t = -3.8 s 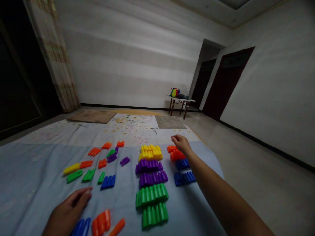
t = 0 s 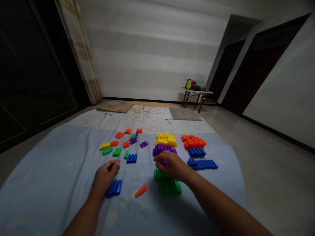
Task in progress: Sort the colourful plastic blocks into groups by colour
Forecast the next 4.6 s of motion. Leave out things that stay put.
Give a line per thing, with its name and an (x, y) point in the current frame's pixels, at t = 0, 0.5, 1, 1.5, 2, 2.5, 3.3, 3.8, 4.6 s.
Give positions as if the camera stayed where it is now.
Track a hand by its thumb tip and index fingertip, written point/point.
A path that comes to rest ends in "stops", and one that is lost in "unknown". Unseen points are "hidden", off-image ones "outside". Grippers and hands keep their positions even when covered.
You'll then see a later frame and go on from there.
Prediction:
narrow orange block: (141, 191) (138, 186) (138, 183) (186, 130) hidden hidden hidden hidden hidden
blue ridged block: (114, 188) (114, 188) (114, 188) (114, 188) (114, 188) (114, 188) (114, 188) (114, 188) (116, 195)
short orange block: (126, 144) (126, 144) (126, 144) (126, 144) (126, 144) (126, 144) (126, 144) (127, 152) (130, 170)
green double block: (132, 137) (132, 137) (132, 137) (132, 137) (132, 137) (132, 137) hidden hidden (131, 155)
left hand: (120, 162)/(120, 162) (120, 162)/(120, 162) (120, 162)/(119, 162) (119, 161)/(119, 161) (119, 162)/(119, 162) (120, 162)/(120, 163) (118, 163)/(121, 162) (117, 162)/(120, 162) (115, 160)/(115, 159)
right hand: (160, 165)/(155, 163) (137, 193)/(136, 187) (139, 188)/(139, 180) (187, 131)/(187, 131) (190, 134)/(191, 133) (189, 131)/(191, 131) (126, 149)/(123, 142) unknown

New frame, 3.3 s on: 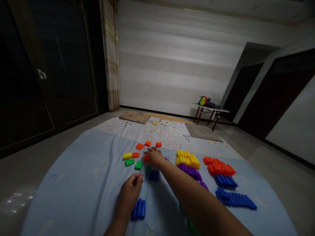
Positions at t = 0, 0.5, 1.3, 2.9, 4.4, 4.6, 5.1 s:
blue ridged block: (139, 209) (139, 209) (141, 216) (223, 176) hidden hidden hidden
blue ridged block: (154, 175) (154, 175) (154, 175) (154, 175) (154, 175) (164, 193) (160, 199)
short orange block: (146, 157) (148, 166) (153, 187) stops
left hand: (142, 176)/(143, 176) (142, 176)/(142, 176) (140, 173)/(139, 172) (138, 172)/(137, 172) (142, 175)/(140, 173) stops

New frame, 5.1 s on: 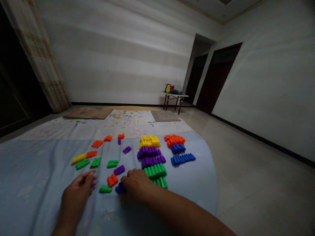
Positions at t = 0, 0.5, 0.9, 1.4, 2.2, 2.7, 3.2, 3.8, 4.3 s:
blue ridged block: (121, 188) (177, 157) (183, 156) hidden hidden hidden hidden hidden hidden
purple block: (119, 170) (119, 170) (119, 170) (119, 170) (117, 172) (151, 148) (152, 148) hidden hidden
right hand: (118, 199)/(124, 185) (175, 162)/(176, 153) (182, 161)/(182, 154) (177, 155)/(175, 154) (120, 174)/(119, 171) (151, 151)/(151, 147) (150, 150)/(151, 148) (134, 160)/(133, 159) (113, 185)/(111, 180)

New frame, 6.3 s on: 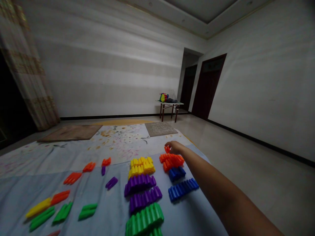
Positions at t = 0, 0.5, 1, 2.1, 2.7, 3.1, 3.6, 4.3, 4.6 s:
short orange block: (167, 149) hidden hidden (164, 159) stops
green double block: (88, 211) (88, 211) (88, 211) (93, 229) (156, 202) outside outside outside outside

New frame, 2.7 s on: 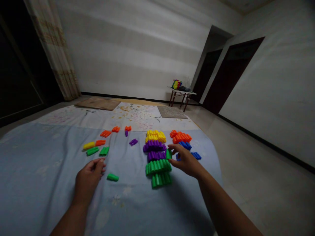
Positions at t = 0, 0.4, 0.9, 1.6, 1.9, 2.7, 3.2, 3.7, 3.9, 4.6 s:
green double block: (169, 154) (169, 178) (168, 178) (168, 180) (168, 180) (168, 180) (168, 180) hidden hidden hidden
narrow green block: (113, 177) (113, 177) (113, 177) (113, 177) (113, 177) (112, 182) (119, 187) (150, 174) (169, 160) (165, 163)
left hand: (104, 161)/(104, 160) (104, 161)/(104, 160) (104, 161)/(103, 160) (104, 161)/(104, 160) (104, 161)/(104, 160) (98, 161)/(99, 161) (98, 161)/(99, 161) (100, 161)/(99, 159) stops
right hand: (170, 161)/(167, 149) (170, 189)/(163, 174) (169, 188)/(161, 173) (159, 171)/(152, 160) (157, 170)/(151, 157) (119, 182)/(115, 179) (115, 196)/(119, 180) (153, 183)/(148, 166) (172, 165)/(168, 152) (166, 169)/(161, 157)

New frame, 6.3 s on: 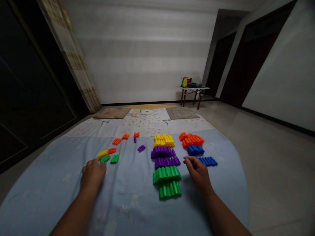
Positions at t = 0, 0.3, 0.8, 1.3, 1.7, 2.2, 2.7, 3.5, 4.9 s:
long green block: (105, 159) (105, 159) (104, 162) (136, 179) (136, 179) (158, 168) (170, 167) hidden hidden
green double block: (115, 159) (115, 159) (115, 159) (115, 159) (115, 159) (115, 159) (115, 159) (114, 159) (160, 167)
left hand: (103, 162)/(101, 159) (103, 164)/(100, 159) (103, 165)/(102, 164) (138, 183)/(134, 172) (135, 186)/(139, 175) (158, 176)/(158, 164) (172, 174)/(172, 164) (115, 160)/(114, 156) (165, 175)/(162, 164)
right hand: (186, 160)/(183, 160) (184, 161)/(182, 160) (183, 162)/(181, 161) (184, 160)/(182, 160) (184, 160)/(181, 163) (183, 165)/(180, 168) (182, 169)/(179, 170) (180, 170)/(178, 173) (181, 169)/(178, 170)

